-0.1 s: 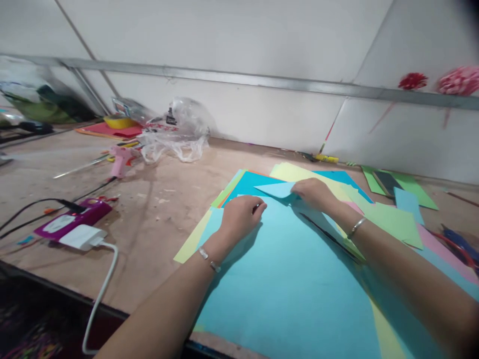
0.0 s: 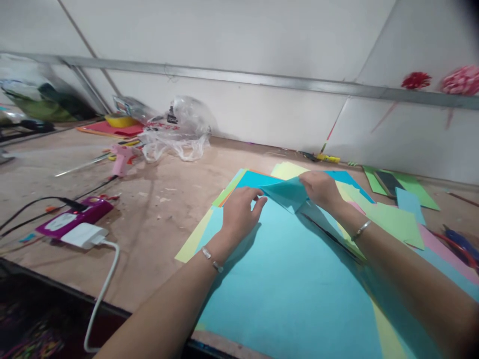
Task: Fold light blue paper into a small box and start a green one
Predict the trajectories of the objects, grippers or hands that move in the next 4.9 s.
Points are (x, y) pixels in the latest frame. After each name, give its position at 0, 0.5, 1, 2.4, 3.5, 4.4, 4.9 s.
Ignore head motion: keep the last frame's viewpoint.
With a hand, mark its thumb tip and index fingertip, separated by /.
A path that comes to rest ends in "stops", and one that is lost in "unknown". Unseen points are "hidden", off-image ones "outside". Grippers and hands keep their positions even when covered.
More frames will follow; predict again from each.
silver craft knife: (329, 234) (329, 234) (329, 225) (318, 253) (316, 253) (318, 259) (318, 260)
light blue paper square: (287, 191) (290, 217) (271, 195) (275, 221) (278, 237) (282, 236) (282, 236)
left hand: (262, 198)/(261, 199) (273, 212)/(272, 189) (262, 198)/(253, 187) (263, 217)/(259, 182) (288, 249)/(297, 235) (289, 255)/(297, 231) (289, 256)/(297, 232)
right hand: (301, 182)/(295, 186) (319, 194)/(315, 189) (338, 231)/(333, 234) (322, 247)/(310, 247) (322, 252)/(309, 250) (332, 263)/(317, 261) (333, 265)/(317, 262)

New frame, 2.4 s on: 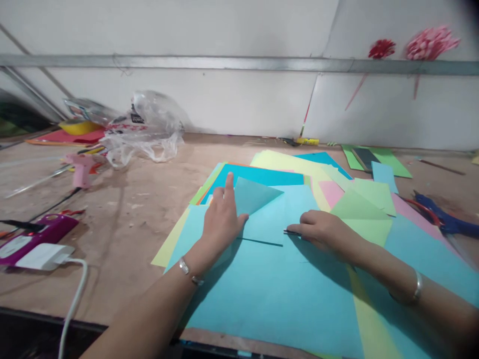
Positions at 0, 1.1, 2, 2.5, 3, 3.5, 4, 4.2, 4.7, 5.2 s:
silver craft knife: (295, 234) (294, 235) (298, 240) (298, 242) (300, 245) (297, 246) (286, 248) (276, 251) (255, 256) (240, 280)
light blue paper square: (256, 210) (261, 225) (266, 224) stops
left hand: (241, 208)/(232, 173) (268, 236)/(277, 221) (269, 241)/(277, 216) stops
right hand: (299, 229)/(290, 230) (299, 233)/(289, 233) (309, 242)/(297, 242) (310, 243)/(296, 243) (311, 249)/(299, 248) (309, 249)/(294, 249) (301, 254)/(282, 252) (289, 257)/(273, 255) (262, 266)/(252, 261) (246, 282)/(242, 277)

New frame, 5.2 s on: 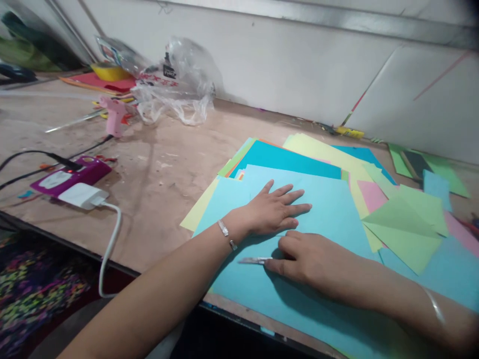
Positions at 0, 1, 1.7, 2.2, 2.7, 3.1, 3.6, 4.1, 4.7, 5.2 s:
silver craft knife: (262, 261) (378, 219) stops
light blue paper square: (288, 208) (281, 209) (294, 230) (298, 225) (303, 210) (302, 214) (298, 215) (298, 214) (296, 204) (296, 202)
light blue paper square: hidden hidden hidden hidden (289, 241) (289, 245) (300, 205) stops
left hand: (297, 223)/(310, 206) (273, 180)/(271, 170) (291, 202)/(288, 188) (316, 222)/(309, 199) (315, 239)/(316, 225) (317, 215)/(292, 223) (304, 203)/(288, 208) (312, 209)/(295, 208) (299, 186)/(290, 192) (298, 185)/(292, 186)
right hand: (279, 268)/(270, 260) (331, 230)/(319, 233) (354, 235)/(343, 235) (354, 237)/(342, 234) (341, 221)/(348, 239) (344, 221)/(355, 240) (339, 223)/(334, 232) (336, 222)/(331, 232) (344, 219)/(352, 221) (343, 214)/(334, 210)

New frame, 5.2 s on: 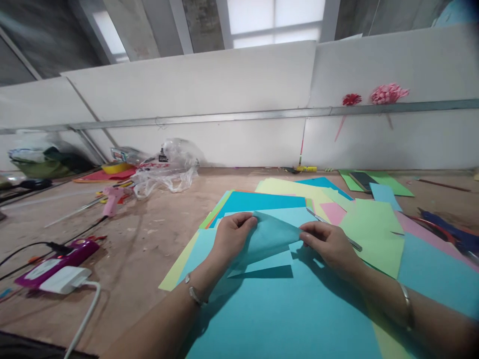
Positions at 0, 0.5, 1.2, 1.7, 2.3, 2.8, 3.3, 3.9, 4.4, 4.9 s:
light blue paper square: (271, 236) (270, 240) (306, 256) (308, 249) (303, 259) (307, 265) (304, 263) (307, 264) (301, 254) (297, 255)
left hand: (257, 219)/(258, 222) (260, 221)/(260, 227) (287, 254)/(288, 260) (286, 255)/(286, 264) (269, 264)/(273, 256) (265, 269)/(288, 263) (269, 282)/(300, 265) (276, 295)/(318, 291) (324, 298)/(333, 295) (349, 310)/(356, 296)
right hand: (299, 234)/(296, 233) (301, 234)/(298, 238) (311, 227)/(310, 235) (317, 217)/(316, 224) (302, 236)/(304, 241) (298, 241)/(301, 245) stops

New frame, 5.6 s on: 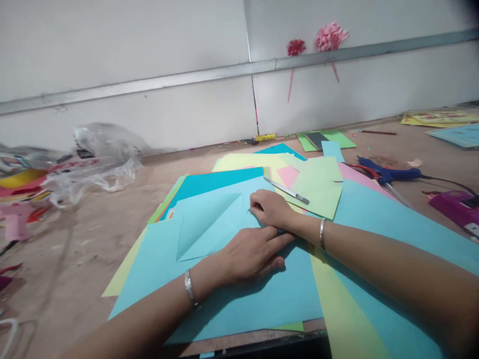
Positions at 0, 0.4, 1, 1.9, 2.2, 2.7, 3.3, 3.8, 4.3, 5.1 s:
light blue paper square: (249, 224) (247, 228) (245, 232) (236, 214) (227, 206) (216, 199) (228, 211) (230, 203) (226, 199) (227, 226)
left hand: (285, 261)/(291, 241) (276, 268)/(274, 245) (203, 280)/(207, 265) (226, 213)/(246, 223) (224, 211)/(243, 225) (211, 206)/(217, 209) (208, 204)/(212, 214) (195, 201)/(187, 187) (210, 212)/(202, 197) (211, 210)/(218, 208)
right hand: (252, 209)/(254, 211) (255, 209)/(252, 211) (255, 208)/(254, 213) (253, 188)/(245, 194) (253, 197)/(232, 191) (246, 207)/(243, 202) (244, 211)/(243, 197) (248, 204)/(247, 191) (247, 200)/(243, 201) (241, 211)/(247, 222)

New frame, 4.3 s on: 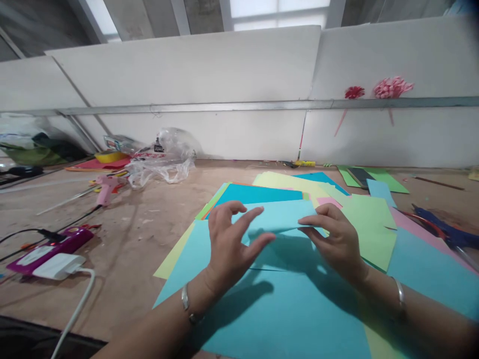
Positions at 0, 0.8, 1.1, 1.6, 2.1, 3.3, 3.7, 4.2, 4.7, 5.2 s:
light blue paper square: (281, 217) (278, 245) (282, 256) (278, 236) (278, 234) (277, 244) (284, 243) (291, 249) (289, 244) (287, 244)
left hand: (270, 227)/(263, 211) (273, 225)/(269, 223) (272, 235)/(269, 231) (258, 221)/(256, 224) (258, 221)/(255, 222) (251, 235)/(257, 233) (265, 236)/(271, 241) (282, 257)/(296, 246) (285, 257)/(295, 251) (274, 265)/(290, 252)
right hand: (302, 225)/(298, 224) (292, 234)/(294, 246) (291, 242)/(287, 248) (299, 222)/(298, 226) (304, 219)/(302, 218) (303, 229)/(299, 230) (301, 228)/(296, 228) stops

